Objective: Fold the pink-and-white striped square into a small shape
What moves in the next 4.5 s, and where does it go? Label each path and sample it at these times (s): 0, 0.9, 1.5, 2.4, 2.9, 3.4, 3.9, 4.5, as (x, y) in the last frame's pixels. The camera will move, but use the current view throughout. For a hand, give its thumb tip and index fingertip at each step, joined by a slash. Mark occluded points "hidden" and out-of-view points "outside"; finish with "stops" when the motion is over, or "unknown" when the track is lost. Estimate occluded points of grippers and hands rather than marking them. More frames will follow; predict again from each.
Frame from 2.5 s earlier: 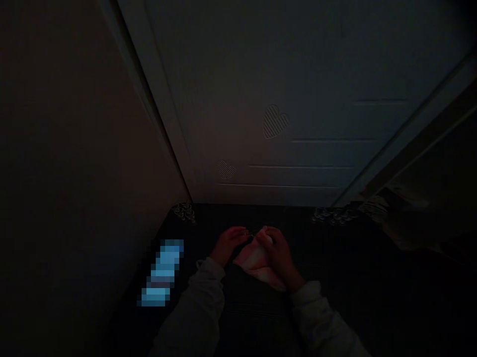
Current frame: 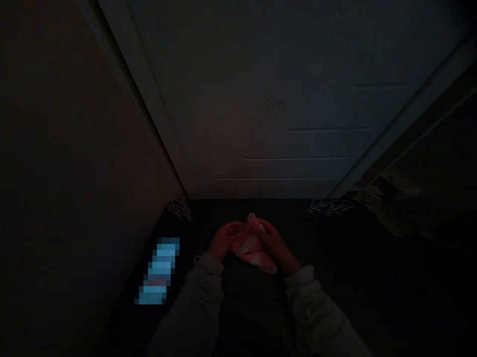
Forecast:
right hand: (255, 227)/(251, 223) (253, 228)/(251, 224) (252, 230)/(250, 225) (250, 232)/(248, 228) (251, 233)/(250, 226) (250, 233)/(254, 231) (250, 232)/(257, 231) (250, 232)/(251, 226)

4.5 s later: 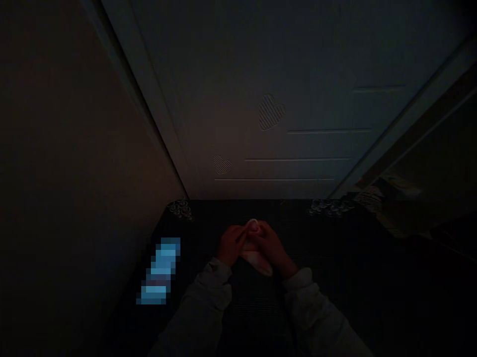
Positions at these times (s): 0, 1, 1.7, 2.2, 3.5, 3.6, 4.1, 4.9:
left hand: (246, 234)/(250, 226) (247, 235)/(252, 226) (248, 235)/(252, 227) (232, 225)/(229, 213) (218, 228)/(213, 229) (218, 228)/(213, 229) (247, 236)/(243, 220) (250, 239)/(250, 230)
right hand: (251, 233)/(251, 227) (251, 233)/(250, 232) (252, 232)/(250, 231) (259, 225)/(257, 228) (263, 223)/(261, 225) (263, 223)/(262, 225) (258, 226)/(256, 228) (253, 230)/(254, 224)

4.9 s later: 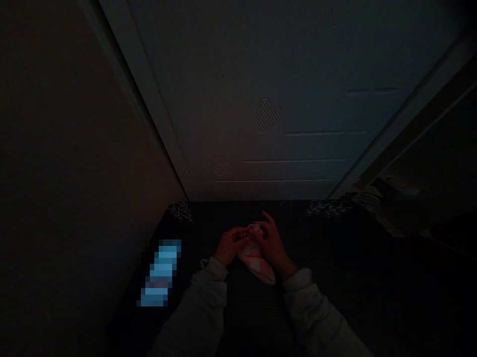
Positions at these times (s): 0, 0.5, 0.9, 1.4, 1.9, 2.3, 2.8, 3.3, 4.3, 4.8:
left hand: (250, 241)/(250, 232) (250, 241)/(250, 232) (250, 240)/(250, 232) (249, 240)/(247, 227) (247, 238)/(244, 227) (246, 236)/(242, 226) (243, 233)/(242, 224) stops

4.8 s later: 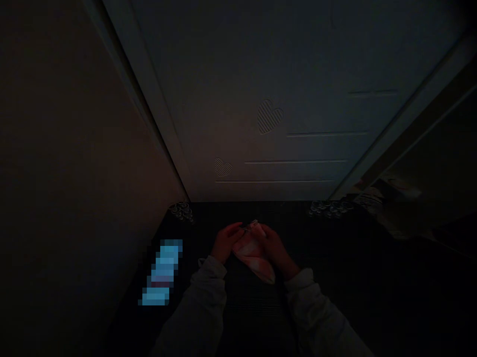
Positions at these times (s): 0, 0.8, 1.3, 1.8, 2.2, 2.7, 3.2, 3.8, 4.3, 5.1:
left hand: (244, 232)/(243, 224) (245, 238)/(245, 226) (247, 239)/(246, 228) (248, 239)/(253, 230) (245, 240)/(252, 230) (245, 240)/(252, 231) (244, 238)/(247, 224) (245, 237)/(243, 225) stops

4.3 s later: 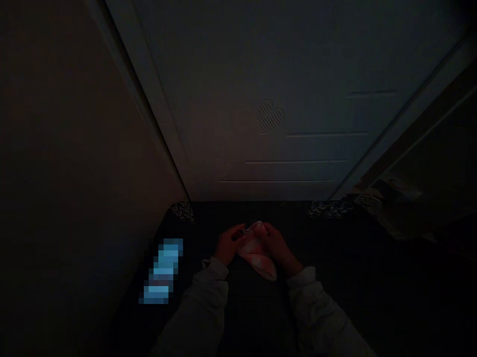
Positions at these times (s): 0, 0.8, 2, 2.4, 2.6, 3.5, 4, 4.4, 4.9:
left hand: (247, 238)/(245, 226) (244, 236)/(243, 224) (241, 227)/(242, 236) (243, 231)/(242, 222) (243, 230)/(243, 223) (242, 229)/(243, 226) (248, 238)/(244, 223) (248, 235)/(247, 228) (245, 233)/(242, 228)

